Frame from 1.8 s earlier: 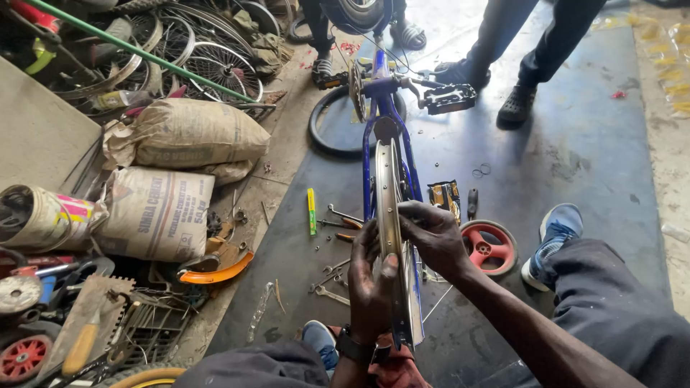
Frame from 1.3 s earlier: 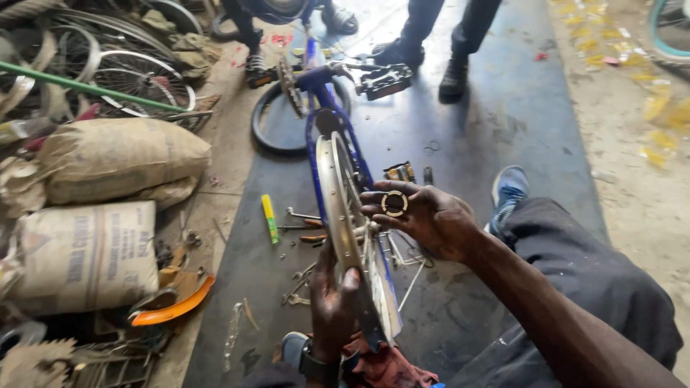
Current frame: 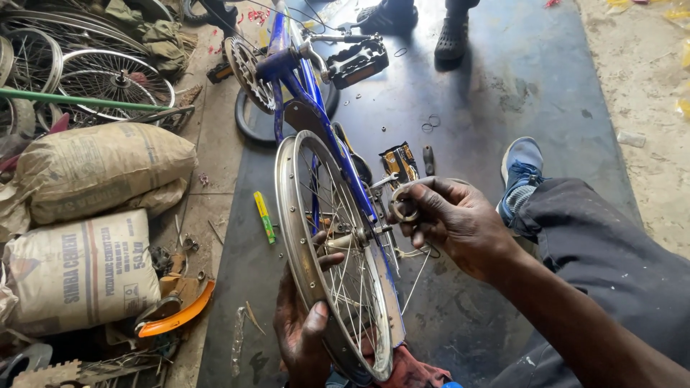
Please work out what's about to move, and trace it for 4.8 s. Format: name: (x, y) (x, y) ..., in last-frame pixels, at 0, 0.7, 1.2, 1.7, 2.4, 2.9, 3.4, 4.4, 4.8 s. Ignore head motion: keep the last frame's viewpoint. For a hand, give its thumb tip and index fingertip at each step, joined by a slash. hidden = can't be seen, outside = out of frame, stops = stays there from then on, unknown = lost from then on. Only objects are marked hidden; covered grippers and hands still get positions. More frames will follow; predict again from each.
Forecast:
round metal spoke wrench: (405, 205) (391, 200) (387, 204) (353, 216) (326, 207) (353, 207) (413, 316) (375, 367) hidden
silver spoked bicycle wheel without tire: (334, 250) (333, 252) (332, 252) (338, 245) (338, 242) (339, 254) (332, 253) (321, 258) (310, 279)
left hand: (317, 303)/(313, 244) (318, 304)/(314, 246) (319, 306)/(313, 246) (324, 305)/(313, 252) (313, 291)/(294, 241) (302, 280)/(282, 238) (375, 378)/(356, 349) (365, 372)/(358, 346) (318, 324)/(293, 286)
right hand: (414, 191)/(400, 199) (410, 204)/(383, 180) (405, 197)/(379, 193) (356, 207)/(356, 202) (333, 204)/(327, 202) (356, 204)/(347, 195) (413, 312)/(401, 309) (356, 348)/(368, 356) (313, 270)/(318, 256)

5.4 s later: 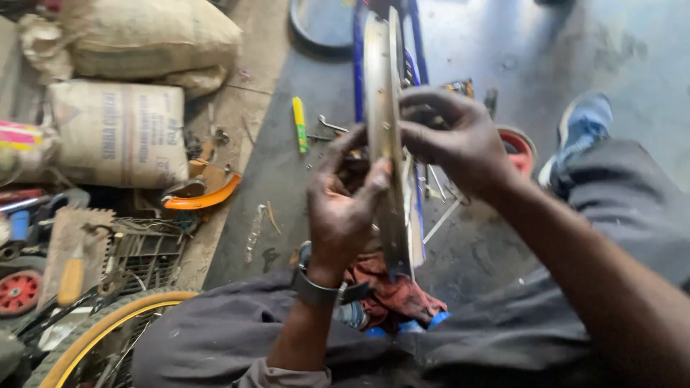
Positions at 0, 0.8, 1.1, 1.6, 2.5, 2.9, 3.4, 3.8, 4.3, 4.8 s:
round metal spoke wrench: hidden (425, 69) (420, 64) (418, 75) (399, 84) (401, 85) (406, 86) (409, 86) (419, 84) (434, 101)
silver spoked bicycle wheel without tire: (388, 145) (428, 126) (433, 126) (425, 130) (435, 127) (435, 127) (433, 128) (430, 132) (434, 132) (438, 132)
left hand: (388, 162)/(366, 122) (387, 90)/(383, 89) (390, 85)/(389, 95) (384, 87)/(372, 74) (390, 88)/(387, 75) (384, 91)/(382, 76) (383, 91)/(376, 77) (378, 98)/(371, 84) (384, 100)/(375, 88) (387, 125)/(370, 110)
right hand: (385, 129)/(393, 103) (437, 58)/(423, 50) (430, 61)/(427, 51) (424, 84)/(425, 67) (405, 87)/(399, 67) (407, 80)/(398, 65) (410, 84)/(406, 65) (410, 97)/(412, 75) (426, 95)/(420, 77) (442, 115)/(430, 93)

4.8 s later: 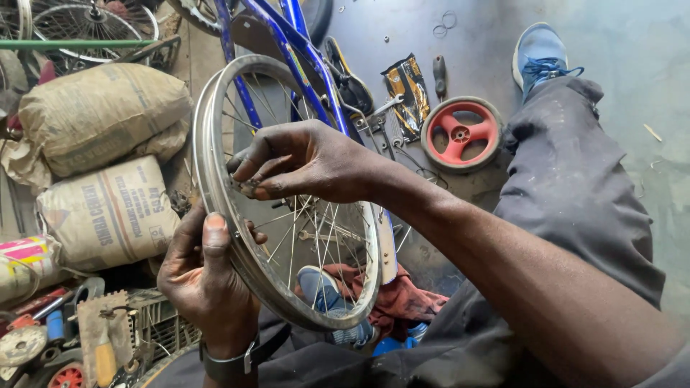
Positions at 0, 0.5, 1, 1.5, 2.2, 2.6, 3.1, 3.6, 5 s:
round metal spoke wrench: (246, 185) (243, 184) (255, 147) (278, 156) (243, 178) (242, 183) (239, 189) (232, 191) (246, 192)
silver spoked bicycle wheel without tire: (292, 194) (292, 196) (285, 202) (283, 205) (289, 195) (288, 197) (259, 217) stops
right hand: (259, 197)/(241, 178) (254, 192)/(237, 178) (268, 140)/(237, 127) (279, 128)/(250, 151) (230, 158)/(231, 183) (243, 176)/(229, 181) (234, 209)/(211, 185) (240, 195)/(215, 192) (242, 199)/(213, 186)

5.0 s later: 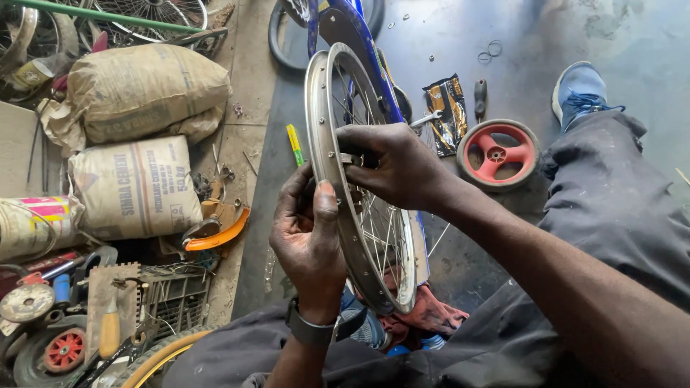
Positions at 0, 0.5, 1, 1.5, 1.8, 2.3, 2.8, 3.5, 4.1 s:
round metal spoke wrench: (348, 158) (344, 158) (350, 155) (351, 162) (351, 167) (360, 170) hidden hidden (360, 182)
silver spoked bicycle wheel without tire: (362, 183) (358, 184) (358, 183) (346, 190) (343, 194) (340, 197) (333, 199) stops
left hand: (322, 186)/(314, 166) (321, 184)/(316, 159) (323, 189)/(319, 170) (323, 190)/(315, 168) (318, 189)/(306, 169) (325, 199)/(320, 192) (314, 202)/(325, 179) (313, 202)/(319, 173) (319, 209)/(300, 190)
right hand: (341, 166)/(322, 148) (347, 164)/(331, 156) (342, 165)/(344, 131) (326, 190)/(317, 153) (352, 175)/(341, 169) (343, 172)/(357, 147) (345, 193)/(325, 161) (349, 191)/(341, 170) (316, 193)/(330, 152)

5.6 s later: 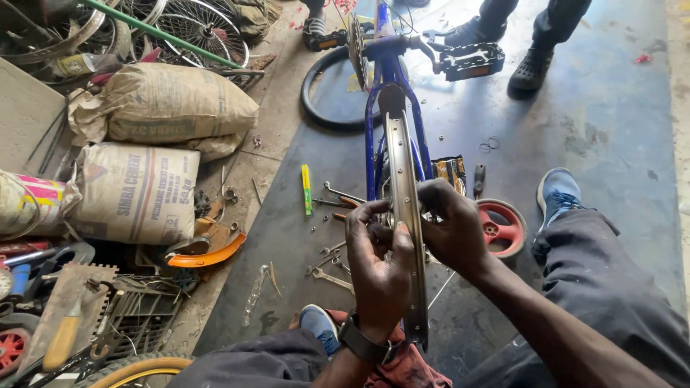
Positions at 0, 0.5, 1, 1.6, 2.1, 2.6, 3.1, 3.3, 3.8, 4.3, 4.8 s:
round metal spoke wrench: (428, 217) (429, 216) (429, 216) (439, 210) (450, 167) (450, 168) (439, 167) (440, 166) (448, 169) (451, 171) (451, 178)
silver spoked bicycle wheel without tire: (406, 228) (403, 228) (410, 223) (425, 225) stops
left hand: (398, 228)/(389, 207) (397, 227)/(393, 200) (400, 227)/(380, 188) (410, 203)/(406, 165) (401, 212)/(394, 176) (401, 210)/(397, 171) (395, 210)/(387, 170) (397, 210)/(390, 172) (396, 222)/(386, 181) (398, 221)/(389, 180) (404, 220)/(395, 178)
right hand: (404, 210)/(413, 203) (419, 226)/(397, 192) (397, 205)/(421, 205) (412, 207)/(422, 199) (453, 179)/(454, 164) (464, 177)/(449, 163) (461, 163)/(442, 163) (460, 164)/(440, 163) (468, 165)/(449, 164) (472, 160)/(452, 171) (467, 166)/(453, 174)

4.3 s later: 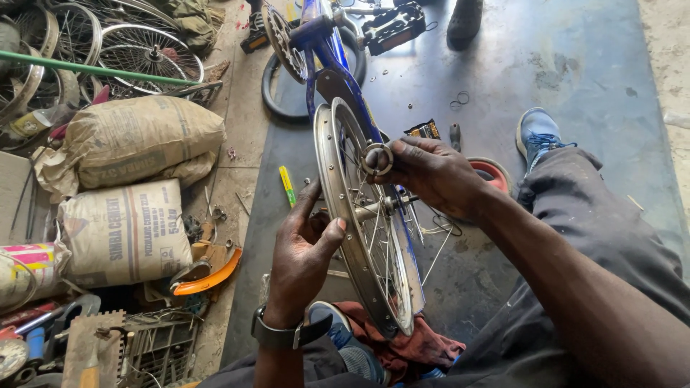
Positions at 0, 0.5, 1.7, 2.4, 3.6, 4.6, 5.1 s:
round metal spoke wrench: (376, 160) (380, 166) (381, 160) (358, 153) hidden (393, 152) (384, 159)
silver spoked bicycle wheel without tire: (364, 217) (365, 216) (365, 215) (379, 201) (360, 211) (369, 207) (362, 209)
left hand: (337, 223)/(324, 180) (341, 221)/(328, 178) (344, 221)/(329, 171) (348, 214)/(328, 175) (337, 216)/(321, 178) stops
right hand: (394, 144)/(377, 159) (393, 150)/(382, 161) (393, 133)/(382, 159) (364, 160)/(359, 162) (332, 179)/(322, 161) (393, 152)/(379, 137) (399, 163)/(371, 140)

